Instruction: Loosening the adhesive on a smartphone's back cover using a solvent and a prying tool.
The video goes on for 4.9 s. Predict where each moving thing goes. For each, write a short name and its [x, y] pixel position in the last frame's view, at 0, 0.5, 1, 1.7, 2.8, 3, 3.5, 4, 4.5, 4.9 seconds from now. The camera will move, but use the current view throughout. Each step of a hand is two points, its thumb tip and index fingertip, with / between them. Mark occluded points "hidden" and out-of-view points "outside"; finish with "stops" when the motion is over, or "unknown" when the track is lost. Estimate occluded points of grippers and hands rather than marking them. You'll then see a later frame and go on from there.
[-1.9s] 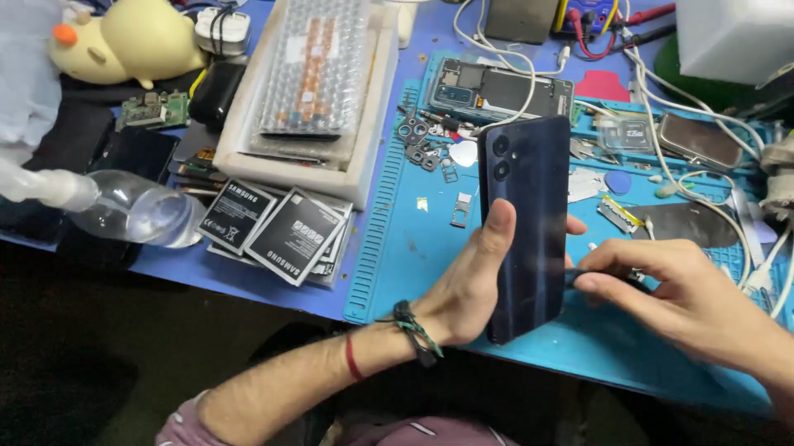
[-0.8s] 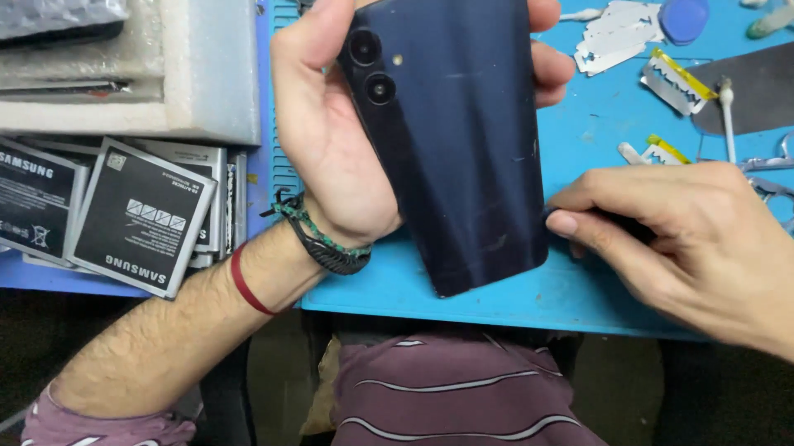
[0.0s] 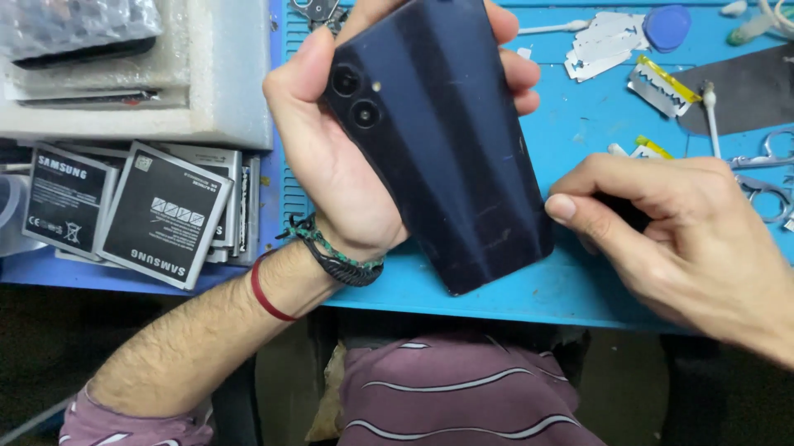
dark blue smartphone: [447, 142] [453, 148] [451, 149] [458, 158] [451, 168] [449, 169] [447, 160] [469, 183] [450, 166] [459, 173]
blue-tipped prying tool with dark handle: [623, 211] [624, 208] [621, 206] [623, 222] [613, 210] [615, 235] [617, 204] [630, 224] [615, 201] [613, 205]
left hand: [318, 35]/[455, 8] [327, 34]/outside [337, 28]/outside [361, 35]/outside [358, 37]/outside [350, 40]/outside [345, 38]/outside [391, 38]/[563, 11] [334, 48]/outside [364, 37]/outside
right hand: [554, 207]/[567, 224] [555, 196]/[563, 217] [553, 200]/[558, 229] [549, 225]/[561, 232] [544, 211]/[550, 228] [546, 230]/[559, 236] [552, 189]/[560, 215] [552, 233]/[572, 237] [553, 184]/[561, 213] [544, 202]/[554, 217]

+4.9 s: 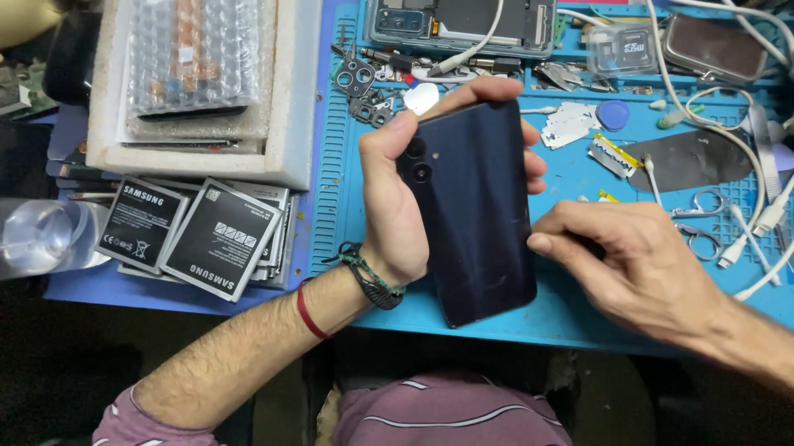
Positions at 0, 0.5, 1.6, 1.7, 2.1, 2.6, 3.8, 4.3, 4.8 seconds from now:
dark blue smartphone: [473, 211] [448, 194] [514, 253] [511, 255] [532, 242] [525, 261] [527, 259] [533, 265] [534, 268]
blue-tipped prying tool with dark handle: [588, 245] [632, 181] [649, 276] [652, 276] [698, 252] [673, 269] [667, 267] [649, 245] [635, 216]
left hand: [411, 117]/[516, 95] [367, 120]/[466, 81] [520, 301]/[500, 172] [549, 317]/[532, 178] [551, 292]/[547, 223] [528, 334]/[543, 221] [536, 319]/[542, 217] [530, 326]/[559, 210] [528, 331]/[544, 223]
right hand: [534, 242]/[542, 255] [636, 176]/[619, 188] [595, 276]/[599, 282] [597, 275]/[596, 284] [673, 260]/[652, 253] [623, 259]/[612, 247] [619, 261]/[610, 234] [586, 228]/[591, 234] [565, 249]/[567, 230]

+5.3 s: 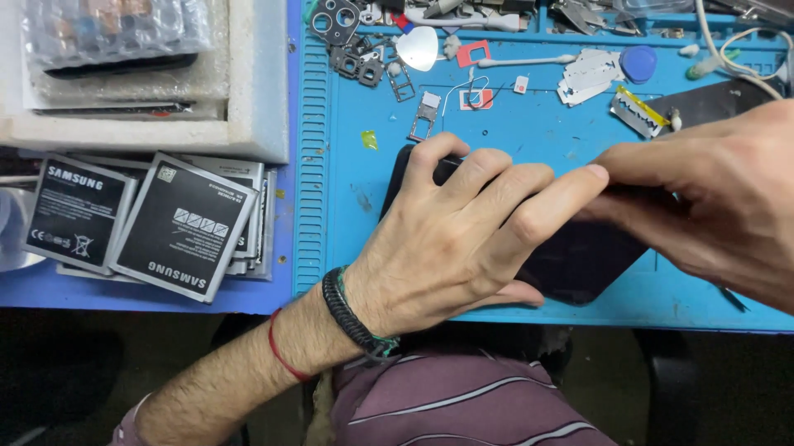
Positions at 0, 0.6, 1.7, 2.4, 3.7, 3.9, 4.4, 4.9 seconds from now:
dark blue smartphone: [540, 238] [527, 117] [452, 140] [453, 156] [467, 168] [468, 164] [465, 175] [475, 169]
blue-tipped prying tool with dark handle: [651, 198] [664, 154] [589, 190] [594, 183] [594, 191] [597, 182] [597, 192] [603, 180]
left hand: [535, 310]/[588, 173] [394, 110]/[417, 11] [351, 23]/outside [341, 51]/outside [381, 40]/[513, 19] [375, 50]/[497, 11] [375, 46]/[503, 21] [379, 55]/[508, 13]
right hand: [566, 206]/[609, 219] [609, 160]/[595, 146] [534, 185]/[537, 199] [539, 177]/[543, 194] [537, 187]/[545, 210] [543, 175]/[549, 199] [541, 188]/[548, 207] [552, 170]/[554, 193]

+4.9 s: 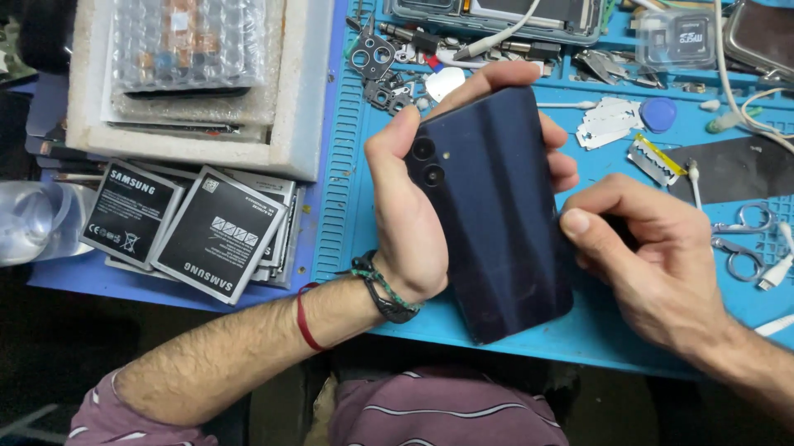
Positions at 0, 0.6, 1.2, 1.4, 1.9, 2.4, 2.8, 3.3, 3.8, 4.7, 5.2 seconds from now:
dark blue smartphone: [494, 213] [497, 227] [499, 238] [511, 219] [501, 229] [501, 234] [500, 245] [504, 250] [510, 255] [522, 237] [509, 247]
blue-tipped prying tool with dark handle: [619, 229] [613, 236] [611, 242] [627, 218] [618, 225] [617, 223] [614, 238] [624, 236] [637, 239] [639, 208] [640, 222]
left hand: [415, 107]/[535, 78] [427, 102]/[545, 98] [444, 102]/[556, 116] [426, 109]/[546, 84] [433, 110]/[552, 104] [437, 111]/[555, 110] [453, 115]/[569, 128] [457, 117]/[576, 132] [463, 119]/[584, 135] [443, 114]/[567, 105] [446, 110]/[567, 115]
right hand: [569, 215]/[570, 237] [565, 227]/[565, 247] [559, 234]/[553, 252] [577, 199]/[577, 223] [574, 209]/[577, 236] [570, 208]/[568, 228] [565, 228]/[564, 243] [574, 225]/[574, 243] [586, 224]/[584, 245] [599, 180]/[595, 209] [580, 208]/[590, 246]

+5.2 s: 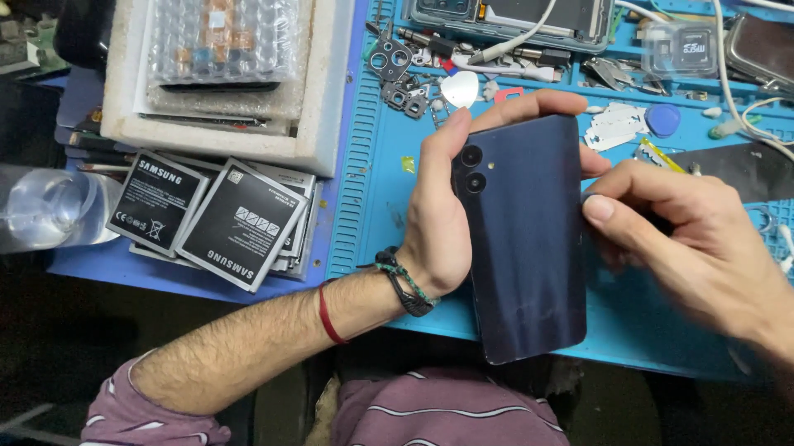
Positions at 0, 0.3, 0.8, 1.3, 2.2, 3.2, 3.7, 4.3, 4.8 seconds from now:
dark blue smartphone: [525, 238] [522, 236] [524, 243] [523, 246] [524, 237] [523, 245] [520, 256] stops
blue-tipped prying tool with dark handle: [648, 219] [631, 242] [639, 239] [642, 211] [638, 208] [621, 186] [626, 201] [618, 204] [622, 212]
left hand: [468, 105]/[581, 113] [472, 108]/[578, 120] [482, 114]/[589, 124] [484, 122]/[589, 129] [483, 123]/[584, 118] [460, 112]/[563, 111] [466, 114]/[566, 128] [482, 109]/[576, 133] [484, 111]/[580, 136]
right hand: [590, 206]/[598, 243] [578, 234]/[584, 265] [588, 228]/[585, 250] [578, 203]/[587, 236] [596, 186]/[591, 217] [572, 171]/[558, 195] [576, 179]/[555, 216] [571, 184]/[576, 220] [577, 189]/[564, 219]

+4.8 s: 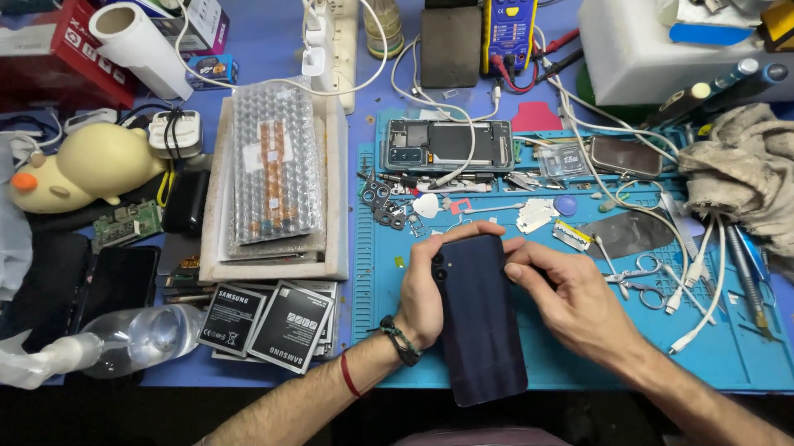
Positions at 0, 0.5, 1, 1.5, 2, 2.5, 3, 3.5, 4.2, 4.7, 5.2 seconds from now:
dark blue smartphone: [480, 318] [480, 305] [484, 305] [481, 310] [485, 301] [485, 303] [486, 306] stops
blue-tipped prying tool with dark handle: [543, 276] [534, 266] [540, 268] [544, 276] [555, 321] [544, 268] [543, 269] [550, 283] [544, 266] stops
left hand: [436, 231]/[500, 235] [424, 231]/[483, 220] [436, 235]/[496, 229] stops
right hand: [511, 265]/[510, 286] [504, 240]/[495, 258] [510, 254]/[508, 273] [511, 262]/[507, 276] [522, 308]/[524, 318] [513, 255]/[511, 266] [513, 250]/[511, 263] [516, 269]/[516, 282] [515, 248]/[514, 264] [511, 253]/[508, 265] [519, 244]/[510, 261]

